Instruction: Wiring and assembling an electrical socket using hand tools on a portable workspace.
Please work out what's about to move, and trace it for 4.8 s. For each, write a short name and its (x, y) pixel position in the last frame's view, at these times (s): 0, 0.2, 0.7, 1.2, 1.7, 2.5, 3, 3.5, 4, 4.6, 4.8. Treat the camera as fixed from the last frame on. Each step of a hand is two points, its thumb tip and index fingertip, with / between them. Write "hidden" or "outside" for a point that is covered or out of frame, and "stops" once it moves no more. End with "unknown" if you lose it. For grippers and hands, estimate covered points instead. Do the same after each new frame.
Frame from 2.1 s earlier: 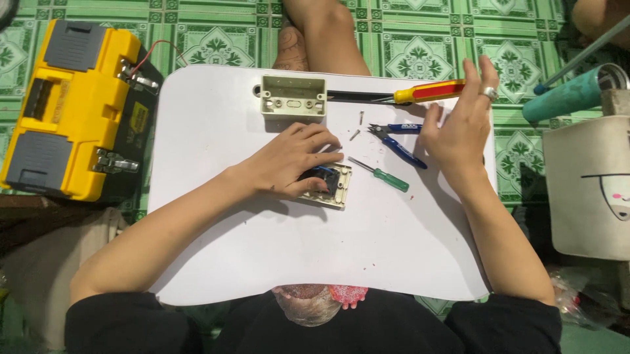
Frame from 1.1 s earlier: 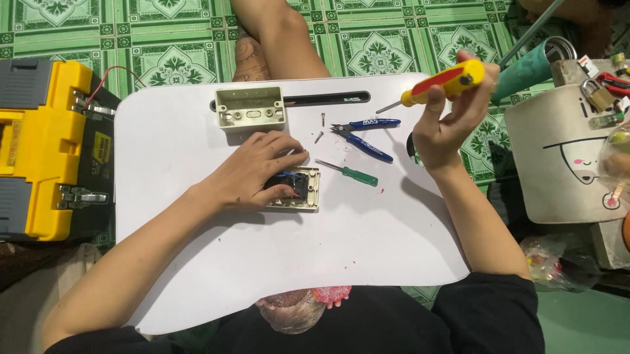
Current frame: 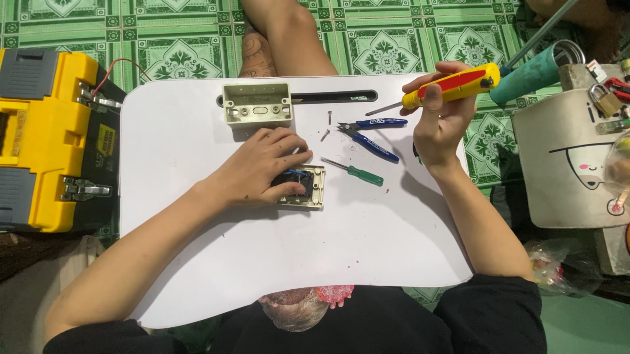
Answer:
yellow and red screwdriver: (436, 90) (436, 93) (431, 96) (383, 114) (382, 115) (380, 137) (400, 154) (386, 166) (373, 171) (352, 181) (350, 173)
tiny dark screw: hidden hidden (299, 159) (298, 149) (293, 145) (286, 150) hidden hidden hidden hidden hidden
left hand: (306, 187)/(310, 155) (305, 189)/(307, 154) (295, 162)/(298, 156) (296, 155)/(300, 153) (290, 149)/(295, 142) (287, 157)/(285, 149) (314, 190)/(315, 163) (309, 209)/(316, 176) (314, 204)/(308, 185) (314, 203)/(309, 186) (314, 197)/(309, 188)
right hand: (432, 85)/(439, 65) (431, 86)/(438, 67) (436, 87)/(435, 70) (411, 108)/(390, 93) (412, 110)/(389, 94) (409, 137)/(391, 118) (426, 164)/(404, 136) (395, 179)/(382, 149) (369, 184)/(365, 156) (323, 192)/(318, 187) (320, 193)/(322, 186)

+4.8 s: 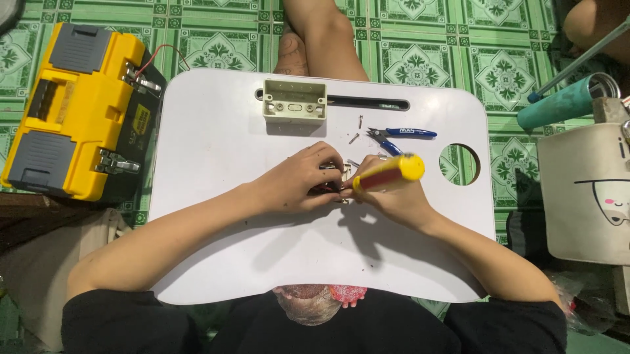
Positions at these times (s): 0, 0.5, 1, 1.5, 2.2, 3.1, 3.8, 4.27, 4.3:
yellow and red screwdriver: (380, 177) (381, 172) (380, 173) (371, 175) (369, 176) (358, 181) (368, 169) stops

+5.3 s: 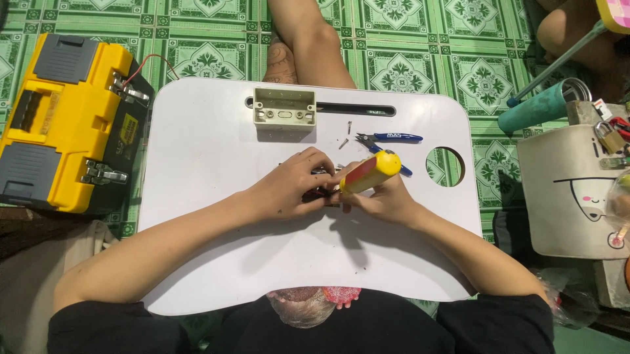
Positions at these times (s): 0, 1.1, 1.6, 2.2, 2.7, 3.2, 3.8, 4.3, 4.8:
yellow and red screwdriver: (365, 174) (360, 174) (361, 176) (362, 177) (363, 180) (366, 175) (366, 170) (360, 178) (379, 170)
right hand: (337, 197)/(334, 188) (333, 197)/(336, 182) (335, 196)/(337, 180) (337, 196)/(339, 186) (341, 197)/(337, 187) (337, 197)/(336, 194) (337, 195)/(333, 189) (335, 196)/(337, 188) (365, 189)/(352, 157)

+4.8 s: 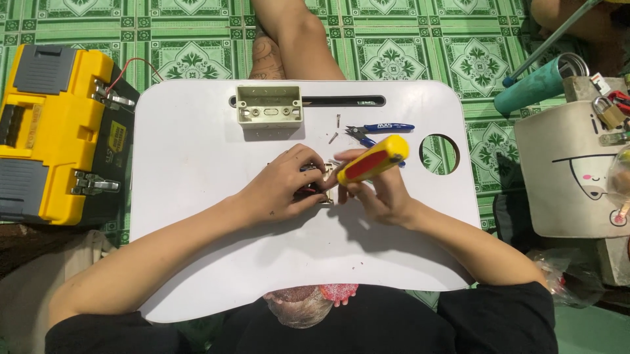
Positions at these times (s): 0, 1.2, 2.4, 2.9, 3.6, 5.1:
yellow and red screwdriver: (366, 165) (379, 93) (355, 95) stops
cream plastic socket back box: (269, 107) (269, 107) (271, 106) (272, 105) (272, 107) (330, 159)
left hand: (322, 195)/(315, 190) (286, 140)/(289, 129) (271, 140)/(275, 117) (272, 137)/(273, 116) (260, 123)/(266, 81) (307, 163)/(321, 174)
right hand: (352, 185)/(338, 153) (395, 90)/(416, 63) (383, 103)/(392, 71) (379, 105)/(391, 72) (378, 103)/(389, 75) (354, 177)/(351, 132)

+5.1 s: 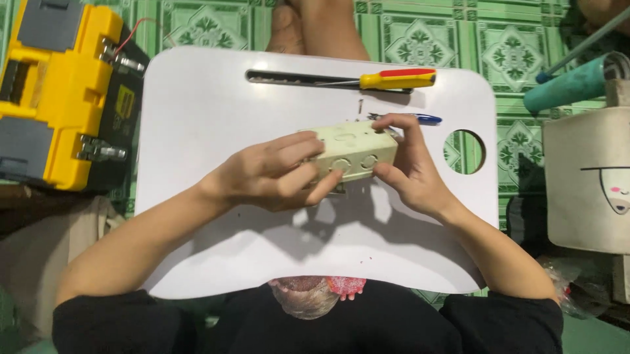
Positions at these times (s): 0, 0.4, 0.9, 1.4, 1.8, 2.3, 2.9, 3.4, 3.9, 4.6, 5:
electrical socket faceplate: (330, 189) hidden hidden hidden hidden hidden (315, 159) (320, 181) (320, 193) stops
cream plastic socket back box: (352, 151) (323, 171) (317, 174) (317, 174) (316, 175) (315, 177) (319, 184) (323, 205) (325, 218) hidden hidden
left hand: (328, 154)/(343, 168) (301, 203)/(334, 124) (291, 200)/(321, 138) (290, 196)/(311, 144) (291, 199)/(316, 142) (315, 205)/(324, 132) (306, 199)/(327, 135) (317, 216)/(319, 170) (303, 218)/(318, 179) (300, 220)/(322, 185) (298, 223)/(314, 179)
right hand: (377, 172)/(376, 124) (349, 199)/(361, 173) (337, 198)/(340, 155) (337, 197)/(334, 146) (339, 203)/(334, 147) (335, 201)/(331, 152) (338, 211)/(334, 153) (343, 190)/(345, 182) (343, 216)/(345, 181) (347, 222)/(342, 186) (347, 219)/(338, 182)

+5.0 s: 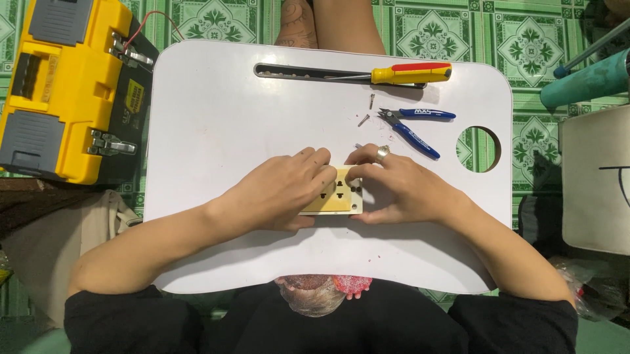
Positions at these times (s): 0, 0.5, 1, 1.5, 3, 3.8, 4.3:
left hand: (304, 217)/(322, 172) (308, 215)/(320, 171) (341, 227)/(321, 175) (310, 131)/(322, 106) (326, 156)/(335, 128) (341, 180)/(337, 162) (346, 212)/(353, 196)
right hand: (354, 215)/(346, 177) (355, 220)/(348, 179) (412, 116)/(409, 109) (367, 122)/(364, 123) (351, 191)/(346, 195) (352, 193)/(352, 195) (427, 89)/(451, 46)

